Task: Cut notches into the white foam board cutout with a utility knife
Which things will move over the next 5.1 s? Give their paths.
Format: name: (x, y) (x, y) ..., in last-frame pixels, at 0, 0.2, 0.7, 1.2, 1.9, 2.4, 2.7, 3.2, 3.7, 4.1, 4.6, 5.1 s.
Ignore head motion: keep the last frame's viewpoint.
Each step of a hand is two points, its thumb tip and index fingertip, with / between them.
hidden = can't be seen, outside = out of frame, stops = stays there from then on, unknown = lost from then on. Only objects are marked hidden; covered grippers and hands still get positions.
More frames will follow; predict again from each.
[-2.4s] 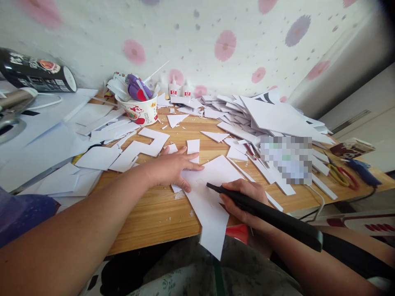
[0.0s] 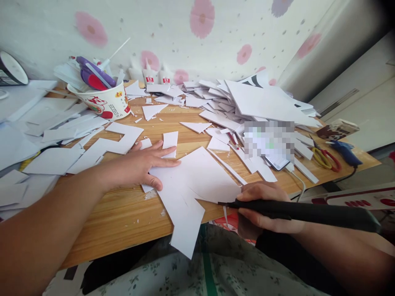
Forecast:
black utility knife: (299, 211) (304, 185) (268, 187) (226, 160) (221, 162) (216, 161) (213, 158) (216, 159) (218, 158) (218, 157) (220, 154) (216, 156)
left hand: (165, 187)/(180, 164) (165, 194)/(180, 164) (173, 201)/(187, 171) (173, 202)/(192, 177) (174, 202)/(192, 176) (174, 201)/(192, 175) (173, 204)/(191, 176) (171, 204)/(191, 177) (172, 203)/(191, 177) (172, 203)/(191, 176) (173, 206)/(191, 177) (172, 207)/(190, 176)
right hand: (244, 209)/(240, 206) (252, 196)/(250, 189) (222, 201)/(216, 186) (196, 187)/(203, 185) (195, 186)/(201, 183) (190, 190)/(200, 187) (190, 191)/(199, 186) (193, 188)/(202, 186) (195, 184)/(202, 184) (194, 186)/(203, 183) (197, 179)/(206, 179) (197, 179)/(205, 178)

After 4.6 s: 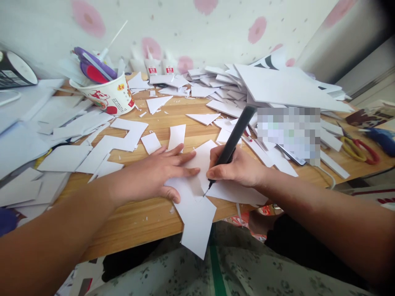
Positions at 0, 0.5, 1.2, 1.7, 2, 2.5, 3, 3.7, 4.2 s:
black utility knife: (231, 146) (227, 149) (230, 150) (239, 143) (247, 159) (235, 180) (232, 190) (249, 230) (261, 251)
left hand: (181, 202)/(199, 172) (181, 203)/(198, 171) (178, 200)/(190, 157) (177, 201)/(192, 160) (174, 193)/(188, 159) stops
right hand: (206, 175)/(216, 175) (206, 175)/(214, 174) (207, 176)/(214, 174) (209, 151)/(220, 159) (202, 158)/(210, 152) (191, 173)/(200, 168) (187, 181)/(193, 177) (195, 199)/(199, 198) (207, 213)/(211, 213)

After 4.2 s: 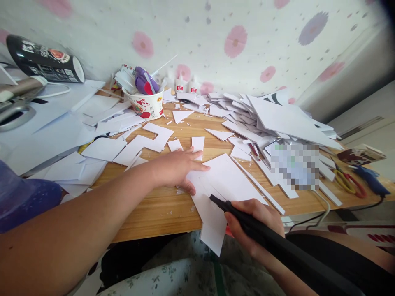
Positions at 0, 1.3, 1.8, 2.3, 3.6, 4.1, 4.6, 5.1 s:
black utility knife: (278, 245) (240, 149) (241, 154) (240, 154) (240, 151) (241, 152) (261, 170) (256, 179)
left hand: (193, 196)/(207, 168) (189, 188)/(203, 165) stops
right hand: (228, 212)/(233, 212) (211, 156)/(218, 162) (210, 158)/(216, 165) (209, 159)/(216, 166) (211, 157)/(219, 165) (211, 158)/(221, 166) (223, 168)/(229, 169) (219, 172)/(222, 169)

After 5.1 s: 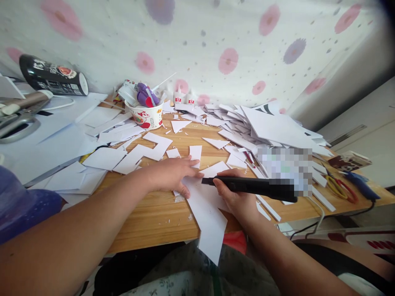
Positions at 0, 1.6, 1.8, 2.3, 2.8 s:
black utility knife: (251, 186) (343, 234) (361, 238) (269, 188) hidden
white foam board cutout: (208, 200) (208, 200) (208, 200) (208, 200) (224, 191)
left hand: (188, 197)/(202, 176) (185, 192)/(201, 178) (197, 178)/(201, 165) unknown
right hand: (216, 180)/(219, 177) (270, 219)/(273, 216) (295, 225)/(288, 220) (259, 170)/(245, 168) (262, 201)/(252, 176)

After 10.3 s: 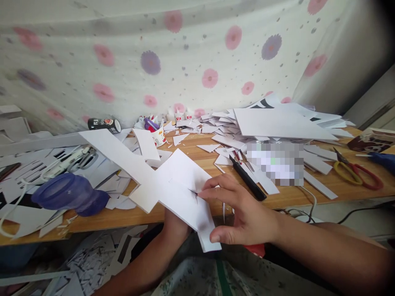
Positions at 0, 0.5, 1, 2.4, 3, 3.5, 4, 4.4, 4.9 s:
white foam board cutout: (174, 185) (193, 163) (203, 172) (194, 188) (191, 164) (181, 173) (188, 178) (188, 181) (187, 182)
right hand: (209, 248)/(198, 199) (219, 207)/(206, 202) (210, 195)/(208, 196) (213, 190)/(204, 179) (218, 209)/(208, 173) (222, 195)/(212, 176) (220, 183)/(219, 158) (216, 188)/(215, 163) (216, 188)/(215, 162)

